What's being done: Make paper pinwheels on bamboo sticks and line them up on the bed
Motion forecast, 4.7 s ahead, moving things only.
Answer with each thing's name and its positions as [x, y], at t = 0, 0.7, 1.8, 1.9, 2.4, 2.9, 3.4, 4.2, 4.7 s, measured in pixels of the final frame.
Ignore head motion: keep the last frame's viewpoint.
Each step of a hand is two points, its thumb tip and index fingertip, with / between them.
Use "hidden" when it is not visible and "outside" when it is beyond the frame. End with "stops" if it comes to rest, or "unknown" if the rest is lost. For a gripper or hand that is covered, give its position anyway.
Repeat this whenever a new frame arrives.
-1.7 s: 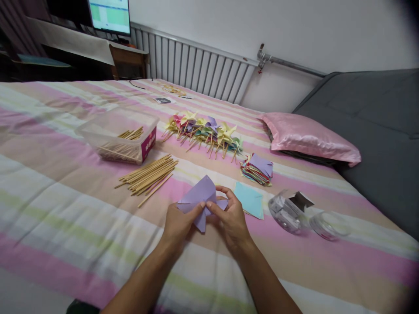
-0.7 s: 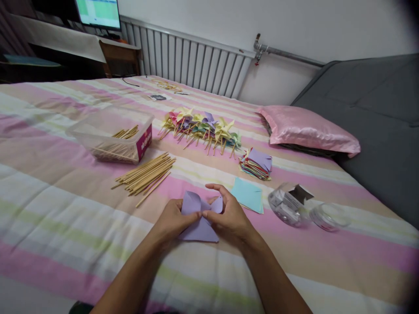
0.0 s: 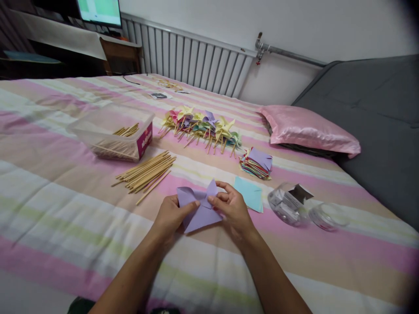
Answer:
purple paper pinwheel: [200, 206] [183, 193] [194, 193] [195, 193] [196, 193] [195, 193] [200, 196] [205, 215] [205, 222]
left hand: [204, 203]/[203, 200] [186, 190]/[185, 190] [195, 193]/[195, 190] [196, 193]/[196, 190] [200, 195]/[198, 189] [196, 194]/[195, 192] [203, 199]/[201, 199] [209, 212]/[205, 213] [204, 223]/[205, 226]
right hand: [208, 196]/[212, 184] [197, 216]/[186, 208] [202, 201]/[201, 205] [202, 200]/[202, 205] [203, 200]/[203, 205] [202, 201]/[213, 193] [203, 199]/[210, 189] [209, 216]/[209, 196] [210, 224]/[206, 199]

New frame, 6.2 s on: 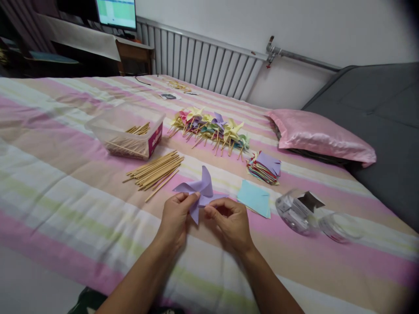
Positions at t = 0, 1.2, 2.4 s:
purple paper pinwheel: [200, 193] [210, 194] [210, 194]
left hand: [202, 194]/[198, 199] [212, 198]/[209, 201] [212, 198]/[209, 203]
right hand: [205, 209]/[205, 209] [214, 199]/[214, 205] [215, 198]/[214, 205]

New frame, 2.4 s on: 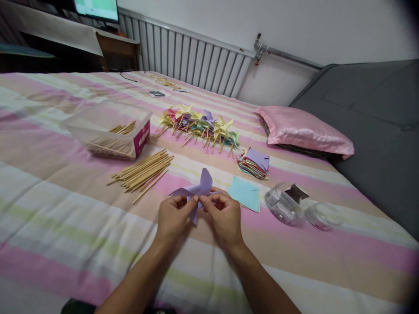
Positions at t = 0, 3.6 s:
right hand: [203, 197]/[202, 204] [313, 212]/[326, 223]

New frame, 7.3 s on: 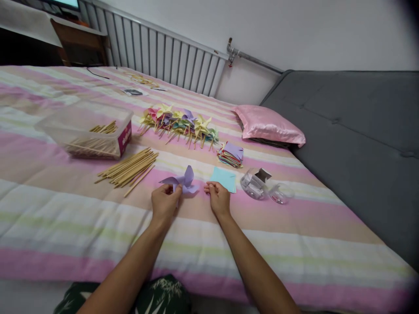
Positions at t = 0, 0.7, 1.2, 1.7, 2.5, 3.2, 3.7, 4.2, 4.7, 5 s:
purple paper pinwheel: [182, 183] [177, 185] [178, 180] [196, 140] [201, 152] [201, 153] [201, 152] [202, 153] [210, 155] [214, 157]
small metal thumbtack: hidden hidden hidden hidden hidden hidden [209, 180] [212, 171] [215, 159] [217, 158]
left hand: [181, 186]/[181, 188] [177, 187]/[176, 191] [179, 182]/[178, 186] [197, 144]/[197, 148] [202, 153]/[199, 158] [202, 154]/[200, 159] [202, 154]/[199, 159] [202, 154]/[199, 160] [210, 156]/[205, 161] [215, 157]/[210, 163]
right hand: [211, 184]/[206, 184] [203, 195]/[201, 190] [203, 196]/[201, 188] [213, 191]/[203, 188] [203, 179]/[199, 181] [209, 183]/[203, 181] [214, 173]/[208, 173] [211, 184]/[206, 185] [217, 162]/[215, 163] [218, 160]/[217, 160]

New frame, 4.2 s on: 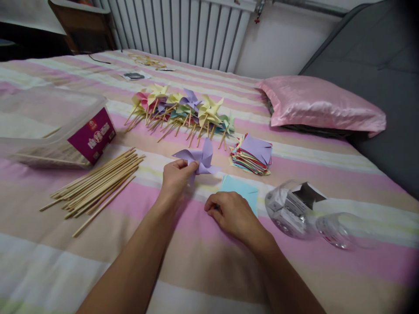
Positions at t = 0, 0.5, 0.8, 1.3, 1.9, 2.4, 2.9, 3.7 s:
purple paper pinwheel: [198, 160] [211, 166] [218, 169] [219, 169] [218, 170] [219, 169] [221, 171] [224, 175]
small metal thumbtack: [214, 195] [219, 178] [223, 175] [220, 175] [220, 175] [220, 175] hidden hidden
left hand: [200, 163]/[193, 173] [212, 167]/[202, 177] [221, 171]/[211, 180] [224, 173]/[213, 182] [223, 172]/[213, 181] [224, 174]/[209, 184] [225, 175]/[217, 182] [227, 180]/[225, 179]
right hand: [214, 211]/[207, 213] [222, 181]/[220, 182] [225, 177]/[224, 176] [224, 177]/[223, 175] [224, 176]/[223, 176] [226, 175]/[224, 178] [225, 175]/[232, 165] [226, 174]/[224, 169]

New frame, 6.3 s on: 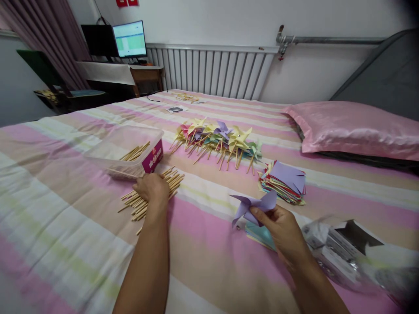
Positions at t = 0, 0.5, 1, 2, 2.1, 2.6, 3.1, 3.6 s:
purple paper pinwheel: [253, 208] [275, 207] [268, 211] [261, 210] [261, 210] [261, 210] [261, 209] [260, 207]
bamboo stick: hidden [243, 180] [246, 190] [243, 198] stops
left hand: [165, 177]/[168, 176] [243, 184]/[242, 184] [244, 194]/[244, 196] [240, 198]/[244, 203] stops
right hand: [250, 207]/[249, 207] [273, 205]/[271, 204] [277, 209]/[273, 204] [275, 206]/[268, 204] [274, 207]/[267, 204] [272, 206]/[267, 204] [271, 207]/[268, 205] [271, 209]/[273, 207]

